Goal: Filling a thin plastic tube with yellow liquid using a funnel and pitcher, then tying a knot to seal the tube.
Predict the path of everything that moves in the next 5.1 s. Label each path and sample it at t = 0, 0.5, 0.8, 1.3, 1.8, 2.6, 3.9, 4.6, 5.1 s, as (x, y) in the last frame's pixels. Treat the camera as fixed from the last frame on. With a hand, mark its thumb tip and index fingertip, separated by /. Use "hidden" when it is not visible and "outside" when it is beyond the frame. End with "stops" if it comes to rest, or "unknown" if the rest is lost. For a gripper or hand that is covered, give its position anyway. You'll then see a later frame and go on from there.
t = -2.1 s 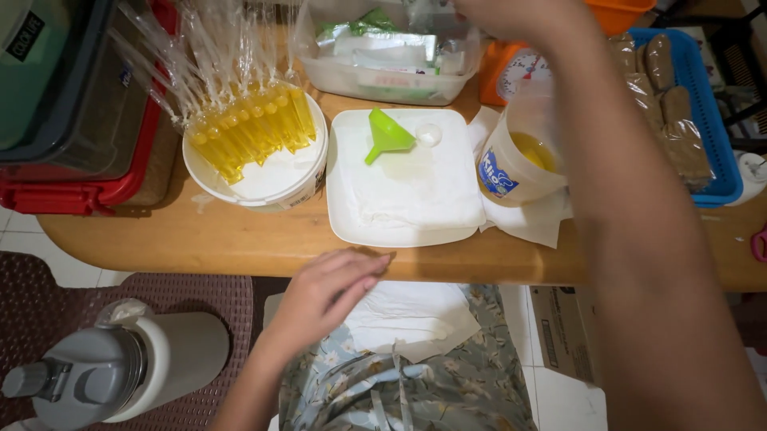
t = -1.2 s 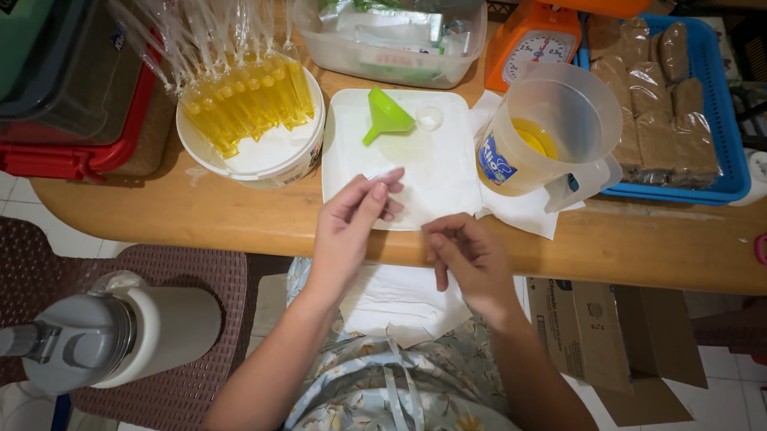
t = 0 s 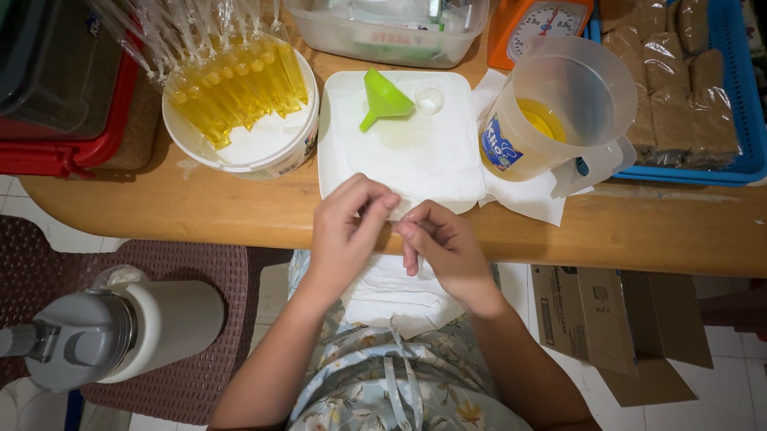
green plastic funnel: (385, 99) (385, 99) (385, 99) (385, 99) (381, 96) (425, 96) (427, 119) (403, 146) (396, 163)
thin clear plastic tube: (397, 213) (397, 212) (391, 211) (380, 205) (370, 182) (372, 182) (380, 192) (377, 216) (378, 224)
left hand: (392, 191)/(395, 202) (395, 193)/(406, 191) (389, 187)/(397, 172) (370, 172)/(382, 172) (362, 171)/(361, 171) (369, 175)/(373, 167) (377, 182)/(385, 172) (392, 195)/(394, 182) (397, 198)/(403, 190)
right hand: (404, 226)/(399, 232) (411, 220)/(397, 213) (403, 218)/(391, 224) (394, 210)/(382, 202) (401, 102)/(405, 86) (469, 118)/(465, 117) (474, 138)/(469, 138) (443, 158)/(435, 159) (433, 178)/(417, 185)

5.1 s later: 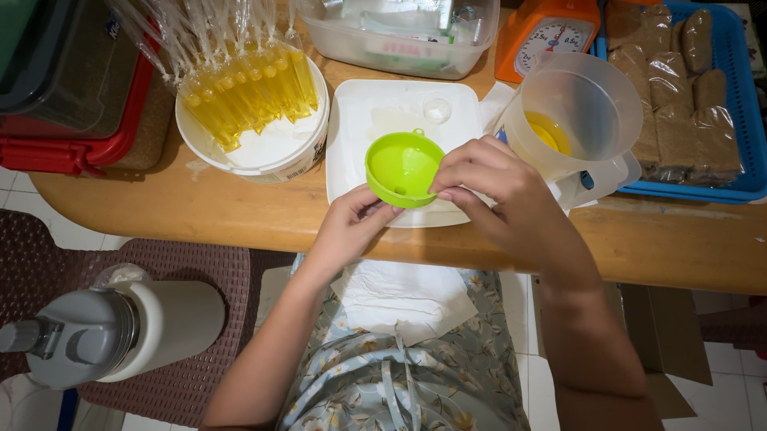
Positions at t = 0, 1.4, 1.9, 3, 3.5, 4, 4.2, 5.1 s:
green plastic funnel: (404, 170) (385, 166) (404, 180) (415, 181) (404, 165) (406, 153) stops
small clear measuring cup: (436, 111) (430, 94) (405, 178) (413, 182) (402, 170) (404, 158) stops
translucent pitcher with blue label: (567, 122) (567, 122) (567, 122) (567, 122) (567, 122) (570, 124) (581, 119) (546, 126)
left hand: (403, 205)/(409, 197) (374, 193)/(383, 195) (387, 202)/(401, 196) (396, 203)/(411, 200) (398, 197)/(404, 188) (399, 185)/(407, 175) stops
right hand: (441, 187)/(426, 193) (424, 112)/(450, 45) (419, 199)/(394, 144) (420, 204)/(403, 162) (655, 147)/(696, 131) (607, 155)/(608, 153) (635, 145)/(650, 143) (651, 103)/(659, 65)

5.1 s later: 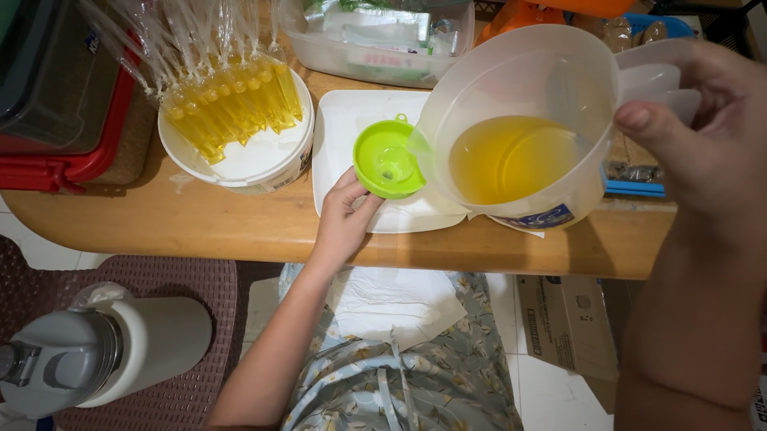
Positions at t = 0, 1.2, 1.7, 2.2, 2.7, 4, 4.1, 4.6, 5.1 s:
right hand: (616, 106)/(622, 72) (583, 102)/(588, 58) (581, 91)/(588, 52) (579, 87)/(582, 49) (580, 89)/(584, 49) (591, 88)/(602, 41) (593, 88)/(602, 42) (597, 87)/(605, 44) (601, 90)/(612, 43)

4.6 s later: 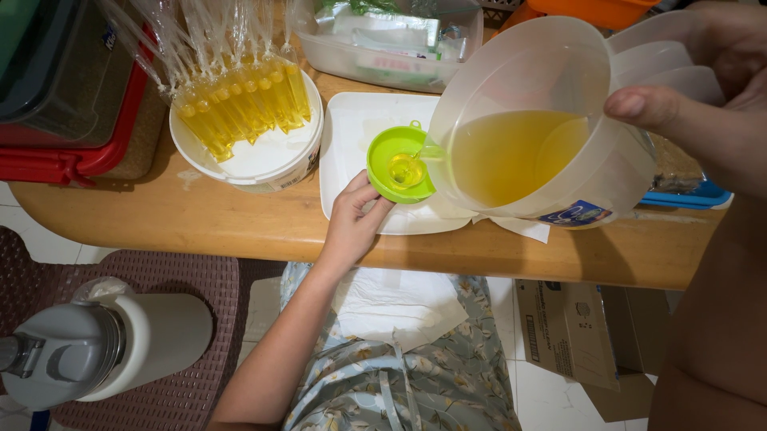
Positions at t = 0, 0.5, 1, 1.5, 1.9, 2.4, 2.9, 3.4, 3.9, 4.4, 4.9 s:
translucent pitcher with blue label: (535, 122) (536, 123) (523, 128) (536, 141) (557, 146) (558, 135) (550, 136) (566, 131) stops
right hand: (606, 94)/(614, 53) (610, 97)/(620, 52) (613, 99)/(615, 63) (638, 119)/(632, 86) (658, 135)/(651, 101) (623, 151)/(631, 144) (583, 171)/(603, 164) (536, 159)/(551, 137) (435, 188)/(409, 146) (431, 189)/(404, 152) (424, 186)/(400, 154)

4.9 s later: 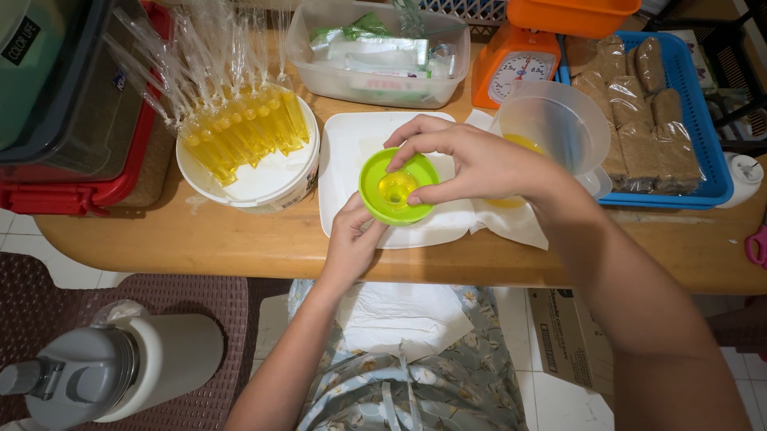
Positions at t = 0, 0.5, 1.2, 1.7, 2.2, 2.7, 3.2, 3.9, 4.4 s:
green plastic funnel: (399, 187) (396, 179) (387, 156) (390, 137) (390, 141) (387, 143) (384, 141) (385, 138) (378, 127)
thin clear plastic tube: (398, 243) (395, 237) (389, 213) (388, 191) (389, 194) (387, 195) stops
small clear measuring cup: (398, 188) (407, 165) (408, 132) (413, 118) (412, 121) (407, 124) (402, 126) (400, 103) (392, 99)
left hand: (392, 210)/(403, 200) (392, 201)/(402, 189) (383, 186)/(390, 179) (385, 170)/(393, 167) (385, 172)/(392, 169) (384, 174)/(391, 168) (383, 173)/(390, 166) (385, 169)/(393, 158) (379, 160)/(387, 142)
right hand: (414, 201)/(390, 171) (418, 181)/(405, 147) (407, 148)/(408, 116) (417, 126)/(414, 92) (420, 126)/(411, 92) (416, 127)/(397, 91) (416, 133)/(390, 89) (414, 109)/(384, 86) (402, 95)/(378, 93)

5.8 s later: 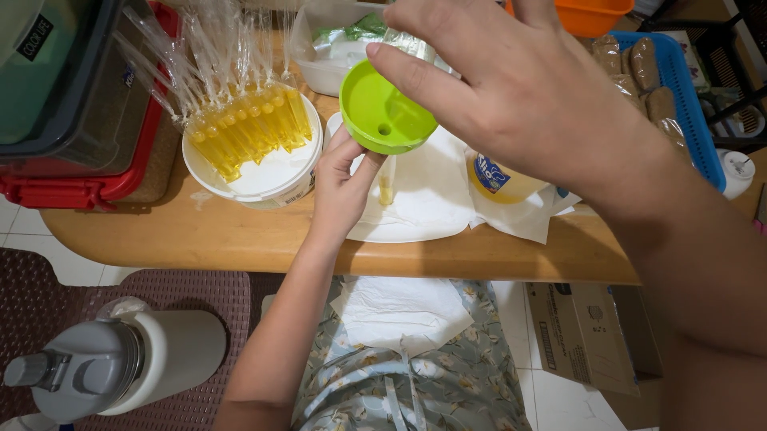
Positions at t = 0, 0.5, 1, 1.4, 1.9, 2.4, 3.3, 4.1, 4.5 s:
left hand: (386, 143)/(394, 139) (384, 143)/(392, 127) stops
right hand: (414, 64)/(389, 49) (408, 74)/(384, 62) (395, 85)/(384, 59) (392, 81)/(387, 55) (397, 84)/(385, 57) (397, 86)/(383, 63) (406, 87)/(381, 74) (408, 85)/(386, 76) (413, 83)/(388, 76)

